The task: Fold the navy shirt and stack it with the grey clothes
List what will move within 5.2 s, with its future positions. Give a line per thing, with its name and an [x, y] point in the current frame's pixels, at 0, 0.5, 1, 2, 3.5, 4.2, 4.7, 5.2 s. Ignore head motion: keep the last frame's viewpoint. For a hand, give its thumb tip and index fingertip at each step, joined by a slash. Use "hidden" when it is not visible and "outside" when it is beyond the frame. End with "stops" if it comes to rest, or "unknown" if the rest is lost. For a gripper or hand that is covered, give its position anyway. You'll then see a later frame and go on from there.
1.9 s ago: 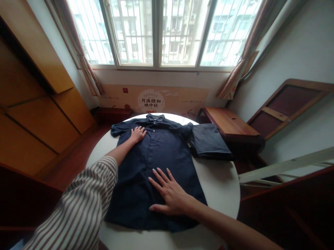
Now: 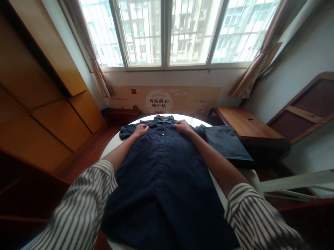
navy short-sleeved shirt: [161, 170] [162, 166] [162, 162] [161, 164] [162, 168] [161, 167] [162, 167] [166, 169]
left hand: [149, 127]/[149, 128] [159, 121]/[154, 117] [158, 120]/[158, 113] [127, 129]/[123, 129] [160, 137]/[157, 131] [160, 137]/[157, 131] [171, 136]/[173, 130] [190, 140]/[191, 135]
right hand: [176, 126]/[174, 127] [174, 123]/[177, 122] [177, 122]/[176, 115] [151, 247]/[138, 209] [202, 132]/[198, 127] [198, 120]/[201, 114] [205, 120]/[203, 119] [190, 115]/[188, 116]

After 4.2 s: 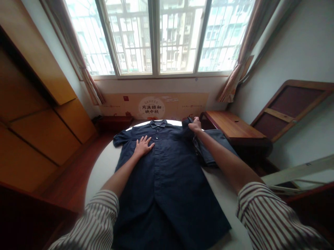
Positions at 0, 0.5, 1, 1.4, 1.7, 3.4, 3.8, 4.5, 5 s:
left hand: [154, 143]/[151, 137] [165, 142]/[167, 136] [184, 146]/[184, 140] [178, 143]/[178, 142] [176, 142]/[177, 139] [122, 134]/[120, 132] [147, 139]/[142, 139] [144, 141]/[144, 137] [126, 249]/[134, 225]
right hand: [189, 125]/[192, 119] [196, 125]/[194, 124] [182, 120]/[180, 121] [174, 134]/[174, 132] [177, 131]/[178, 129] [145, 235]/[134, 211] [145, 234]/[134, 210] [153, 228]/[144, 203] outside/[176, 229]

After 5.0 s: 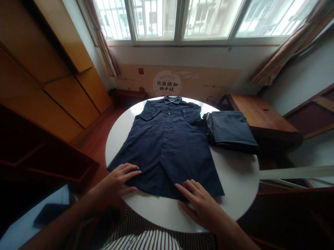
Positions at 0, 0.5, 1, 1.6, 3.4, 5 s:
navy short-sleeved shirt: [165, 142] [165, 142] [164, 143] [166, 143] [168, 141] [181, 151]
left hand: [135, 187]/[143, 174] [136, 183]/[142, 177] [135, 183]/[140, 181] [124, 161]/[127, 158] unknown
right hand: [184, 201]/[175, 184] [191, 196]/[174, 190] [182, 185]/[173, 181] [170, 198]/[173, 197] [138, 159]/[141, 162] [209, 172]/[220, 161]

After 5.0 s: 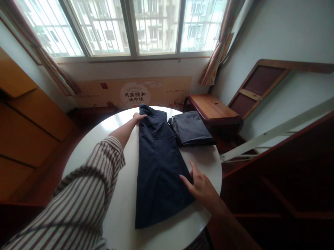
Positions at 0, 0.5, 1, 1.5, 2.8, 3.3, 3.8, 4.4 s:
navy short-sleeved shirt: [158, 160] [155, 160] [144, 158] [141, 160] [140, 167] stops
left hand: [147, 117]/[141, 117] [138, 117]/[135, 113] [126, 127]/[125, 125] [136, 219]/[135, 205] [150, 128]/[145, 123] [145, 129]/[143, 124] unknown
right hand: [182, 174]/[190, 160] [177, 174]/[176, 163] [160, 173]/[158, 167] [157, 171]/[161, 178] [148, 156]/[151, 155] [150, 156]/[149, 149] [150, 156]/[150, 151] [157, 180]/[162, 154]

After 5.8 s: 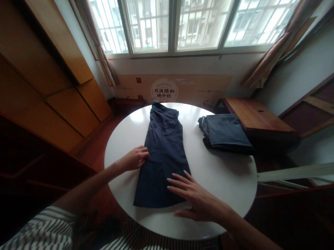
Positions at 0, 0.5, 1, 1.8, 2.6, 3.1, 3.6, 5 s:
navy short-sleeved shirt: [164, 153] [165, 154] [165, 155] [166, 134] [166, 135] [166, 135] [165, 135] [166, 149]
left hand: [143, 160]/[148, 161] [138, 188]/[147, 192] [127, 169]/[133, 167] [154, 120]/[150, 116] [163, 124]/[164, 119] [153, 132]/[155, 131] [149, 154]/[156, 146] [143, 148]/[145, 147]
right hand: [177, 219]/[166, 190] [193, 186]/[181, 185] [200, 179]/[192, 173] [181, 121]/[178, 119] [168, 126]/[171, 121] [177, 137]/[182, 130] [185, 154]/[177, 148] [184, 168]/[183, 164]

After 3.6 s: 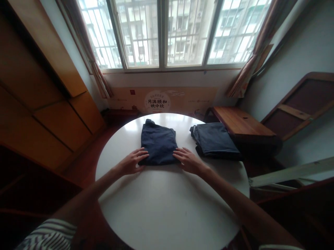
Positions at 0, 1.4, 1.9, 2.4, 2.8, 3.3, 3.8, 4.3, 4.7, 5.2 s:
navy short-sleeved shirt: [159, 145] [160, 160] [160, 155] [159, 154] [161, 154] [159, 154] [159, 154] [159, 154] [161, 147] [214, 127]
left hand: [143, 166]/[150, 157] [137, 161]/[139, 159] [148, 155]/[146, 150] [147, 148]/[144, 148] [154, 151]/[158, 145] [152, 155]/[158, 151] [145, 153]/[151, 148] [139, 167]/[148, 161] [151, 141]/[154, 133] [215, 115]/[219, 111]
right hand: [179, 164]/[171, 158] [179, 179]/[178, 175] [176, 152]/[176, 159] [175, 149]/[174, 152] [175, 149]/[174, 152] [173, 150]/[174, 142] [164, 167]/[166, 151] [165, 173]/[167, 151] [176, 161]/[169, 148] [220, 135]/[221, 126]

